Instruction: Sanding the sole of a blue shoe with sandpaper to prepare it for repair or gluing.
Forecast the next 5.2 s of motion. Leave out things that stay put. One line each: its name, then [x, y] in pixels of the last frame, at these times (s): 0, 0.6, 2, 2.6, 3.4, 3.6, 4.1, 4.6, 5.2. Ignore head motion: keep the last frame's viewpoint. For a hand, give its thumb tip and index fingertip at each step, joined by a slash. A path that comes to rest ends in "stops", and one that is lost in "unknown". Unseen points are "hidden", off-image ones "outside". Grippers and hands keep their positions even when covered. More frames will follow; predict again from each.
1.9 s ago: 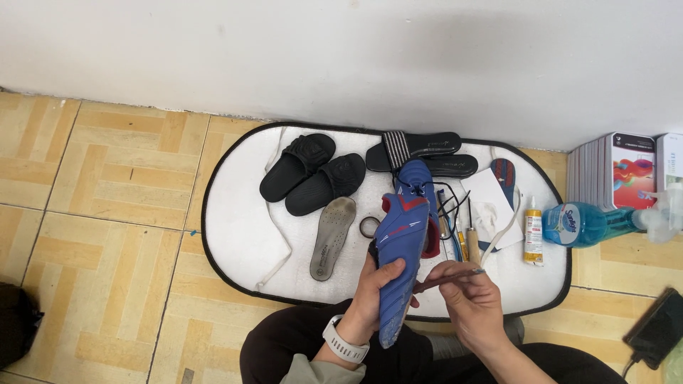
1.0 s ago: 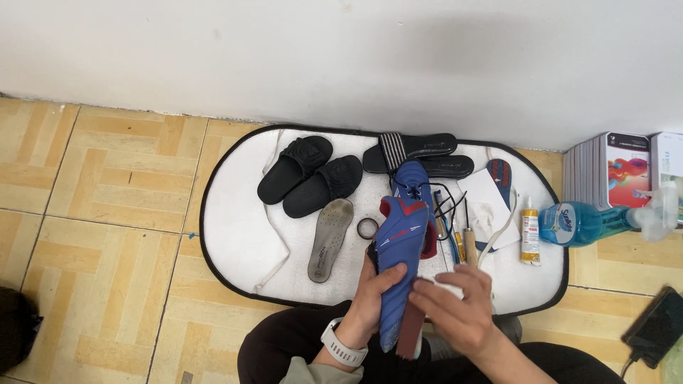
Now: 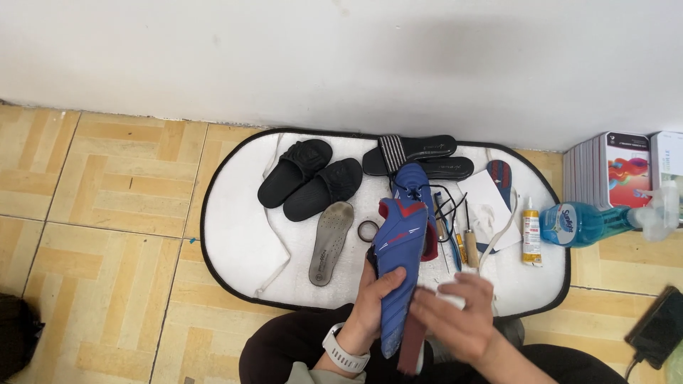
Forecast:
reddish-brown sandpaper strip: [414, 333] [403, 346] [420, 312] [402, 346] [408, 332] [426, 279] [387, 357] [408, 328] [395, 355]
left hand: [403, 269]/[402, 247] [403, 266]/[401, 252] [406, 267]/[406, 242] [403, 266]/[412, 257] [397, 262]/[414, 252] [402, 262]/[415, 253] [400, 260]/[418, 262] [403, 262]/[411, 258] [404, 261]/[406, 265]
right hand: [419, 315]/[413, 307] [407, 322]/[404, 325] [432, 292]/[422, 287] [412, 323]/[404, 322] [418, 312]/[415, 304] [441, 261]/[432, 262] [398, 342]/[391, 333] [409, 302]/[411, 304] [397, 336]/[394, 336]

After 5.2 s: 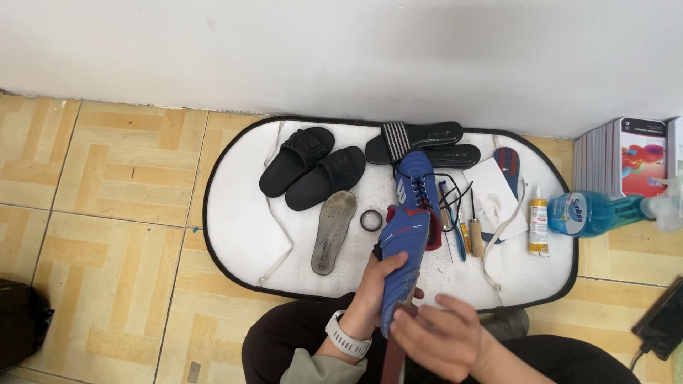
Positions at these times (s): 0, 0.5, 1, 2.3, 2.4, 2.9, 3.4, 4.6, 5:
blue soccer shoe: [402, 268] [402, 269] [407, 269] [403, 264] [410, 268] [382, 251] [440, 266] [433, 280] [434, 282]
reddish-brown sandpaper strip: [395, 350] [405, 337] [410, 318] [427, 344] [441, 304] [474, 297] [526, 262] [431, 338] [453, 293]
left hand: [405, 253]/[408, 258] [404, 254]/[404, 246] [407, 257]/[410, 243] [388, 257]/[406, 229] [401, 268]/[406, 230] [400, 275]/[373, 236] [368, 244]/[367, 231] [416, 288]/[423, 252] [415, 291]/[424, 253]
right hand: [397, 331]/[394, 331] [405, 306]/[405, 311] [418, 292]/[414, 290] [431, 333]/[429, 326] [448, 286]/[447, 282] [465, 314]/[464, 307] [502, 276]/[504, 268] [437, 325]/[435, 320] [477, 284]/[462, 273]

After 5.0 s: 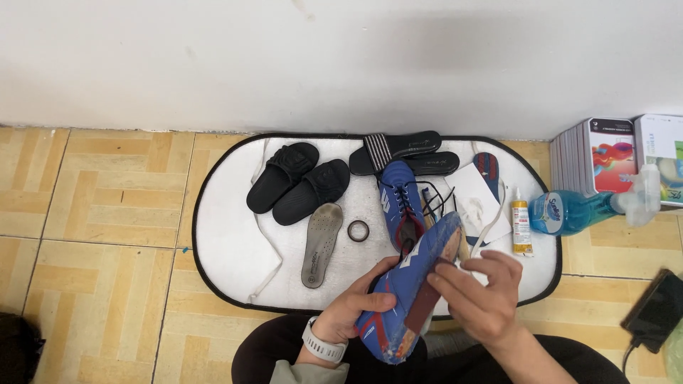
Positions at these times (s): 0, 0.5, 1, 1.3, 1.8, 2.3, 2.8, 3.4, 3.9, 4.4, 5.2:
blue soccer shoe: [412, 288] [407, 285] [403, 280] [404, 283] [402, 279] [402, 280] [395, 274] [397, 275] [395, 274] [401, 278] [395, 275]
reddish-brown sandpaper strip: [426, 298] [402, 347] [411, 323] [410, 326] [400, 347] [413, 311] [402, 352] [416, 311] [400, 336] [416, 311] [401, 346]
left hand: [392, 297]/[403, 261] [394, 295]/[400, 260] [392, 284]/[395, 253] [390, 285]/[392, 256] [390, 281]/[396, 257] [393, 280]/[397, 258] [387, 272]/[391, 254] [387, 273]/[390, 253] [387, 270]/[391, 253] [397, 279]/[397, 258] [393, 275]/[385, 248]
right hand: [447, 287]/[434, 277] [405, 332]/[405, 330] [423, 310]/[417, 299] [419, 308]/[415, 302] [400, 324]/[402, 326] [422, 293]/[417, 288] [399, 330]/[401, 330] [420, 287]/[421, 284] [400, 311]/[403, 314] [417, 290]/[420, 284] [397, 323]/[404, 324]

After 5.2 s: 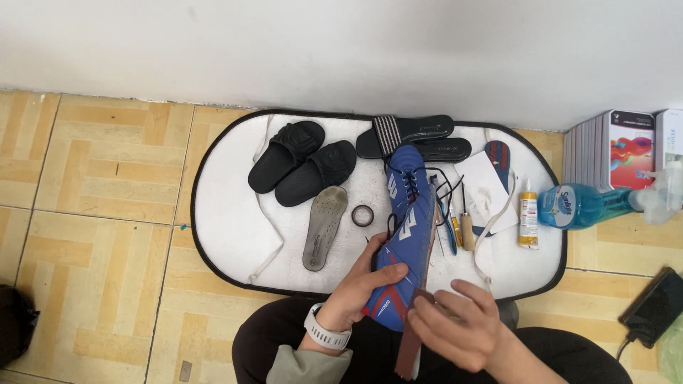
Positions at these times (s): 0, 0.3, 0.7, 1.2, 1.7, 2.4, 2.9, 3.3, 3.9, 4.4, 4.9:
blue soccer shoe: [404, 263] [406, 264] [412, 270] [419, 280] [423, 287] [431, 287] [427, 309] [430, 316] [427, 316] [426, 314] [422, 305]
reddish-brown sandpaper strip: [411, 337] [422, 340] [421, 327] [464, 255] [448, 291] [474, 255] [463, 266] [438, 318] [472, 264] [447, 278] [468, 267]
left hand: [404, 264]/[394, 235] [402, 268]/[400, 240] [405, 273]/[403, 244] [406, 289]/[414, 251] [410, 298]/[422, 256] [426, 297]/[404, 246] [437, 315]/[442, 255] [419, 328]/[444, 243] [427, 352]/[440, 248] [447, 343]/[443, 249] [445, 333]/[437, 243]
right hand: [407, 314]/[414, 316] [419, 315]/[423, 318] [419, 303]/[421, 305] [484, 228]/[473, 233] [461, 271]/[456, 268] [462, 267]/[469, 270] [450, 285]/[454, 290] [453, 313]/[455, 304] [494, 242]/[489, 246] [475, 263]/[465, 262] [492, 250]/[482, 251]

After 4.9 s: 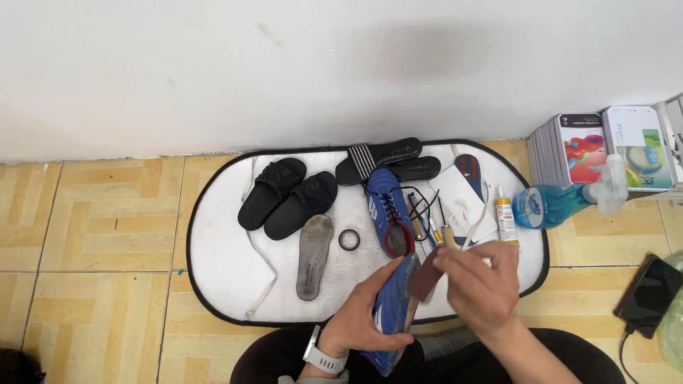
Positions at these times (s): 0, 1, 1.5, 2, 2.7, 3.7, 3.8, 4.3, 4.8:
blue soccer shoe: [393, 316] [379, 326] [377, 328] [376, 330] [374, 333] stops
reddish-brown sandpaper strip: [428, 274] [392, 327] [408, 268] [388, 326] [379, 333] [397, 301] [378, 334] [397, 275] [377, 332]
left hand: [414, 340]/[402, 256] [367, 273]/[407, 261] [368, 268]/[405, 266] [372, 261]/[404, 284] [373, 261]/[403, 287] [371, 266]/[400, 293] [372, 264]/[405, 285] stops
right hand: [447, 256]/[438, 258] [397, 308]/[399, 312] [425, 239]/[416, 248] [394, 306]/[394, 304] [381, 314]/[383, 313] [405, 279]/[403, 279] [384, 314]/[384, 319] [415, 247]/[404, 256] [383, 314]/[385, 318]

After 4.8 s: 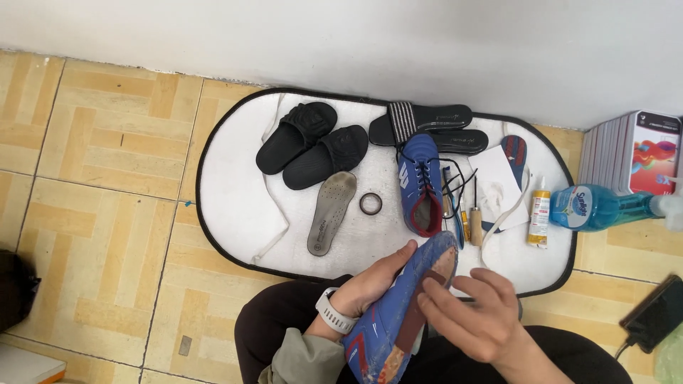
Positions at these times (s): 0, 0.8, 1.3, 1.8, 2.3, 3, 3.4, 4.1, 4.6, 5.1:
reddish-brown sandpaper strip: [414, 315] [441, 259] [414, 316] [446, 252] [422, 281] [444, 271] [422, 295] [425, 290] [460, 246] [432, 284]
left hand: [411, 239]/[437, 264] [411, 241]/[435, 268] [415, 239]/[440, 270] [410, 242]/[435, 267] [409, 239]/[437, 256] [412, 239]/[441, 263] [413, 238]/[440, 263] [414, 241]/[444, 265] [415, 242]/[442, 274] [429, 243]/[442, 266]
right hand: [424, 297]/[425, 301] [462, 236]/[453, 242] [420, 292]/[422, 298] [462, 227]/[457, 232] [442, 274]/[433, 268] [447, 274]/[445, 269] [418, 296]/[420, 299] [419, 288]/[423, 293] [468, 236]/[458, 244] [424, 288]/[423, 291]

